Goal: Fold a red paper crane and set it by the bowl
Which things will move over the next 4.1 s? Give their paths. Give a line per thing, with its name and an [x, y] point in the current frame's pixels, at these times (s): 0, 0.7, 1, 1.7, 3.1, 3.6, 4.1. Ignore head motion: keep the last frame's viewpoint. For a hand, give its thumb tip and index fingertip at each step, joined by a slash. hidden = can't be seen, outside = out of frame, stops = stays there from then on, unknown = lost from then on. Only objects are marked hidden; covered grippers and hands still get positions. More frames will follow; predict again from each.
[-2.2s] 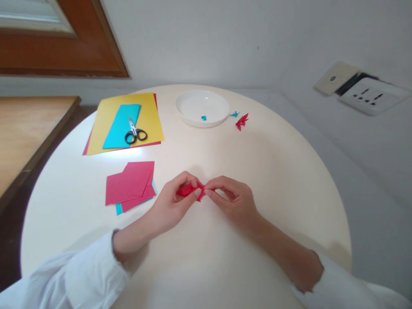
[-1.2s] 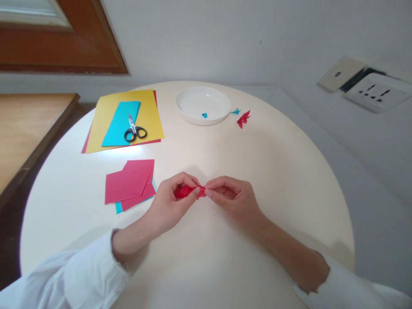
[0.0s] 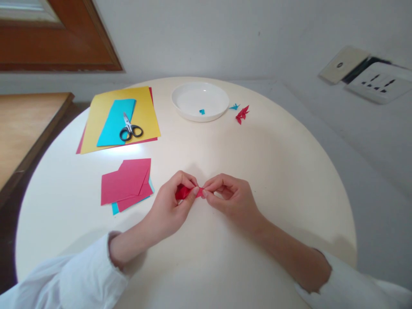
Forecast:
left hand: [203, 188]/[193, 194] [203, 188]/[193, 194] [202, 187]/[189, 189] [200, 187]/[188, 189] [196, 184]/[186, 185] [201, 184]/[188, 186] [202, 186]/[189, 188]
right hand: [203, 193]/[209, 196] [203, 192]/[209, 196] [204, 192]/[208, 196] [203, 192]/[209, 194] [205, 184]/[211, 186] [203, 189]/[208, 183] [202, 191]/[203, 183]

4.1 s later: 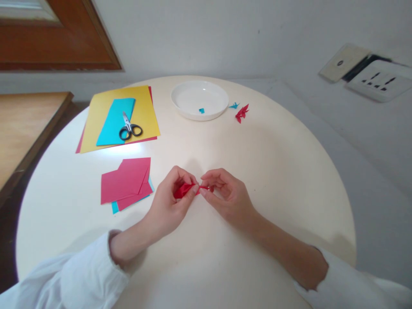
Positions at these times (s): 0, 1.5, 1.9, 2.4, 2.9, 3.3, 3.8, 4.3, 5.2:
partly folded red paper crane: [191, 190] [203, 179] [203, 173] [196, 171] [196, 172] [197, 171] [195, 174] [195, 176] [195, 172]
left hand: [201, 185]/[189, 187] [198, 184]/[195, 182] [202, 177]/[193, 178] [195, 179]/[182, 167] [194, 177]/[181, 162] [195, 176]/[180, 167] [192, 177]/[177, 169] [192, 177]/[177, 169] [190, 172]/[176, 168]
right hand: [201, 190]/[202, 181] [210, 182]/[210, 181] [208, 173]/[209, 171] [199, 169]/[194, 170] [200, 172]/[195, 172] [200, 173]/[192, 170] [199, 173]/[191, 173] [199, 174]/[191, 175] [200, 173]/[193, 176]

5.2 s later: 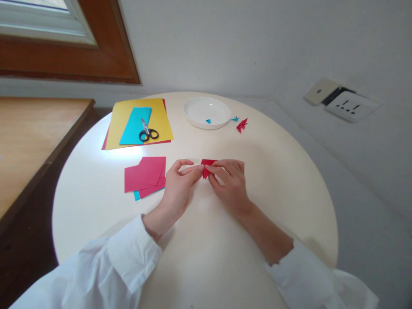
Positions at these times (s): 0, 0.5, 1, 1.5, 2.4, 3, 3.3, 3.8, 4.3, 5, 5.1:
left hand: [205, 166]/[192, 164] [204, 167]/[190, 164] [207, 169]/[196, 165] [201, 173]/[201, 169] [199, 171]/[203, 170] [203, 171]/[205, 168] [201, 171]/[204, 167] [203, 172]/[206, 169] [207, 170]/[204, 170] [209, 170]/[206, 166] [209, 169]/[206, 168]

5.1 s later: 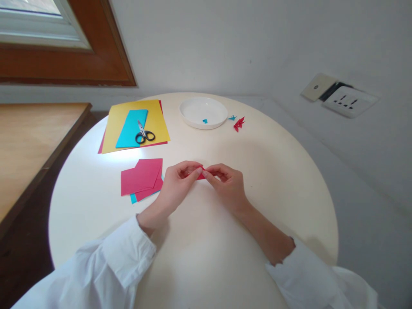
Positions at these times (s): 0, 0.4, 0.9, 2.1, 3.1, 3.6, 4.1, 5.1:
partly folded red paper crane: [201, 173] [200, 173] [199, 171] [200, 172] [203, 166] [207, 170] stops
left hand: [204, 169]/[202, 168] [201, 168]/[200, 169] [200, 166]/[198, 167] [200, 166]/[198, 171] [204, 169]/[204, 172] [205, 172]/[206, 177] [203, 172]/[202, 182] [203, 174]/[203, 173]
right hand: [202, 172]/[204, 174] [200, 174]/[203, 169] [199, 175]/[202, 174] [198, 175]/[202, 177] [207, 167]/[209, 172] [208, 167]/[208, 169] [209, 165]/[208, 169] [208, 164]/[209, 163]

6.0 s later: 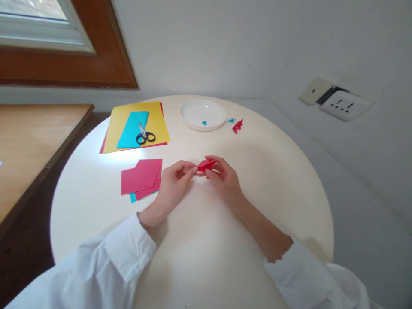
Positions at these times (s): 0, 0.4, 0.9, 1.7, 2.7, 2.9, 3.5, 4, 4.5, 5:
partly folded red paper crane: [207, 166] [207, 166] [209, 168] [211, 172] [215, 173] stops
left hand: [197, 168]/[197, 170] [198, 170]/[198, 171] [199, 171]/[200, 172] [200, 170]/[200, 173] [202, 167]/[202, 174] [203, 171]/[203, 180] [197, 174]/[199, 182] [204, 172]/[206, 178] stops
right hand: [204, 169]/[205, 159] [208, 169]/[206, 157] [209, 169]/[208, 161] [203, 172]/[206, 171] [210, 171]/[210, 174] stops

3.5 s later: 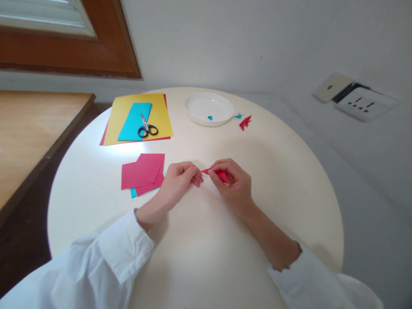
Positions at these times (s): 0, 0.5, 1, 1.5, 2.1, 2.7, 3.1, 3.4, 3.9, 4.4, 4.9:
left hand: [200, 171]/[202, 180] [208, 169]/[209, 176] [206, 168]/[208, 177] [207, 169]/[207, 178] [206, 168]/[207, 178] [207, 170]/[207, 179] [211, 172]/[209, 177] [211, 172]/[209, 180] [210, 171]/[207, 180] [210, 171]/[207, 181] [206, 170]/[206, 176]

